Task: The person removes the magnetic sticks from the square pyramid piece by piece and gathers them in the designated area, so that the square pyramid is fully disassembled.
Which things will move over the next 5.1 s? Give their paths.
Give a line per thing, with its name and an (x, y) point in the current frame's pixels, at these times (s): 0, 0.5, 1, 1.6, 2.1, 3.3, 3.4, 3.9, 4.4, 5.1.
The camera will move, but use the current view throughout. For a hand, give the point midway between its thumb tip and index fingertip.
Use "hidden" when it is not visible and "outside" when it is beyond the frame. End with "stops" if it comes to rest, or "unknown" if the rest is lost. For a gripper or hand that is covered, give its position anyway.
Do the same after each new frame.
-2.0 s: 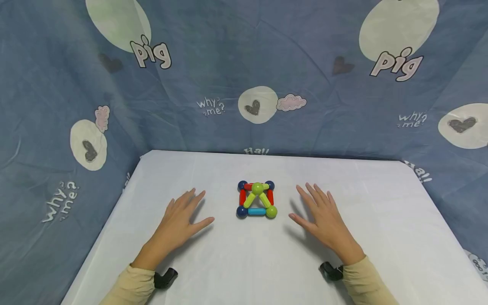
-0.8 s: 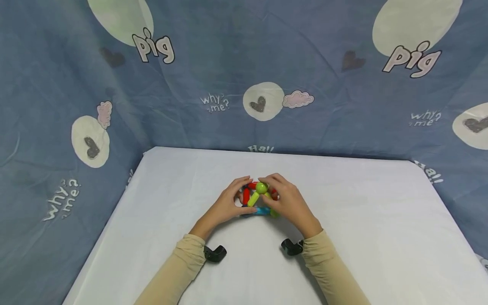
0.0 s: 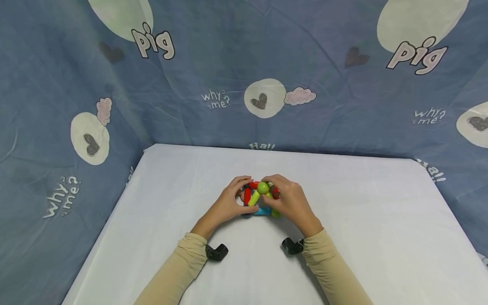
left hand: (249, 193) (249, 194) (248, 194) (250, 201) (248, 201) (246, 203) (246, 203) (245, 202) stops
right hand: (255, 188) (257, 186) (257, 186) (257, 185) (257, 186) (261, 205) stops

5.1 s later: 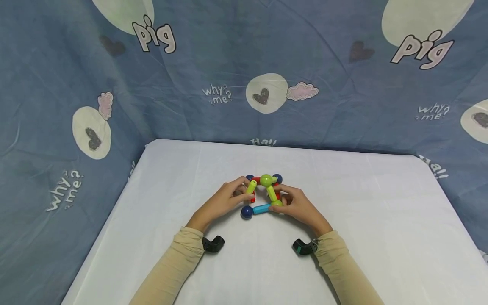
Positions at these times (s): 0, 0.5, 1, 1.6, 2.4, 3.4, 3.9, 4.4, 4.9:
lime green magnetic stick: (251, 188) (252, 191) (243, 186) (202, 187) (195, 190) stops
left hand: (246, 193) (246, 194) (236, 188) (197, 188) (188, 189) (189, 185) (233, 184) (256, 181) (254, 182)
right hand: (262, 200) (262, 201) (262, 200) (262, 200) (263, 200) (262, 200) (266, 194) (258, 180) (258, 183)

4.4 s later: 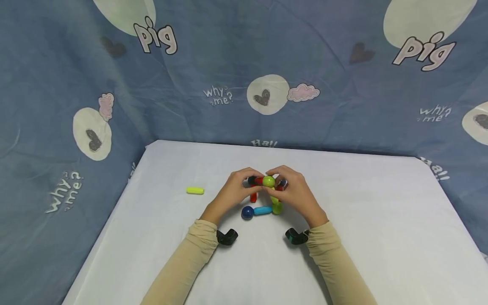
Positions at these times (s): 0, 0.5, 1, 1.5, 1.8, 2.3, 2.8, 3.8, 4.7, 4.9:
magnetic stick-and-ball frame: (264, 197) (260, 199) (259, 199) (259, 200) (259, 200) (258, 201) (252, 206) stops
lime green magnetic ball: (268, 182) (269, 183) (269, 183) (268, 183) (270, 181) (270, 179) (265, 183) (278, 173) (283, 168) (282, 169)
left hand: (256, 183) (255, 183) (254, 187) (261, 195) (261, 196) (258, 190) (258, 181) (260, 183) (237, 189) (238, 190)
right hand: (259, 182) (259, 184) (259, 183) (259, 184) (260, 181) (261, 179) (256, 183) (269, 171) (275, 166) (274, 167)

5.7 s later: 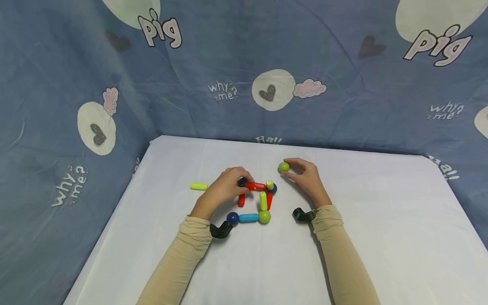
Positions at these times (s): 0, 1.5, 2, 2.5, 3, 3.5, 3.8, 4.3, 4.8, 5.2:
red magnetic stick: (248, 184) (249, 176) (247, 171) (216, 173) (195, 174) stops
left hand: (245, 188) (245, 180) (242, 174) (212, 174) (190, 174) (186, 174) (189, 169) (255, 184) (269, 190) (267, 188)
right hand: (276, 167) (261, 191) stops

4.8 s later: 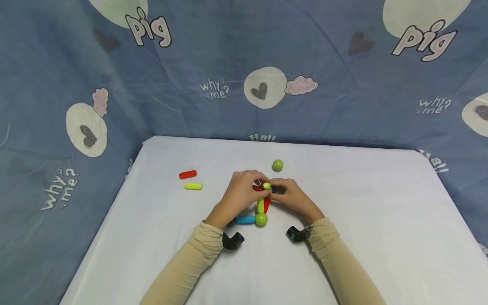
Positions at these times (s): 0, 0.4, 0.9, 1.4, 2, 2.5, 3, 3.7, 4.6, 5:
lime green magnetic stick: (267, 186) (266, 185) (265, 184) (252, 171) (218, 175) (210, 177) stops
lime green magnetic stick: (261, 204) (261, 204) (261, 204) (261, 204) (261, 204) (261, 204) (261, 204) (262, 203) (252, 206) (251, 206)
left hand: (263, 188) (262, 186) (262, 185) (243, 173) (213, 176) (204, 178) (210, 178) (257, 203) (249, 210) (249, 210)
right hand: (256, 191) (258, 189) (258, 188) (258, 189) (258, 189) (258, 189) (257, 189) (262, 189) (254, 214) (251, 218)

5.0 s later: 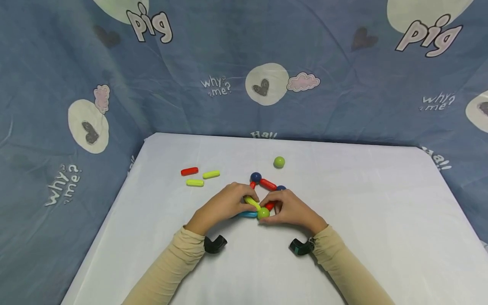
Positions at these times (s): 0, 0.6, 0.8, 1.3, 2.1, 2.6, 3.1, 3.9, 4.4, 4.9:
magnetic stick-and-ball frame: (258, 199) (258, 199) (258, 199) (257, 200) (257, 199) (258, 199) (257, 199) (258, 200) (254, 206) (245, 208)
lime green magnetic stick: (252, 202) (252, 203) (252, 203) (236, 181) (222, 184) (177, 182) (171, 185) stops
left hand: (251, 207) (250, 207) (250, 207) (233, 184) (217, 185) (174, 183) (167, 186) (185, 187) (234, 217) (229, 209)
right hand: (252, 215) (252, 215) (252, 214) (252, 215) (252, 215) (252, 215) (253, 216) (255, 202) (263, 197) (258, 197)

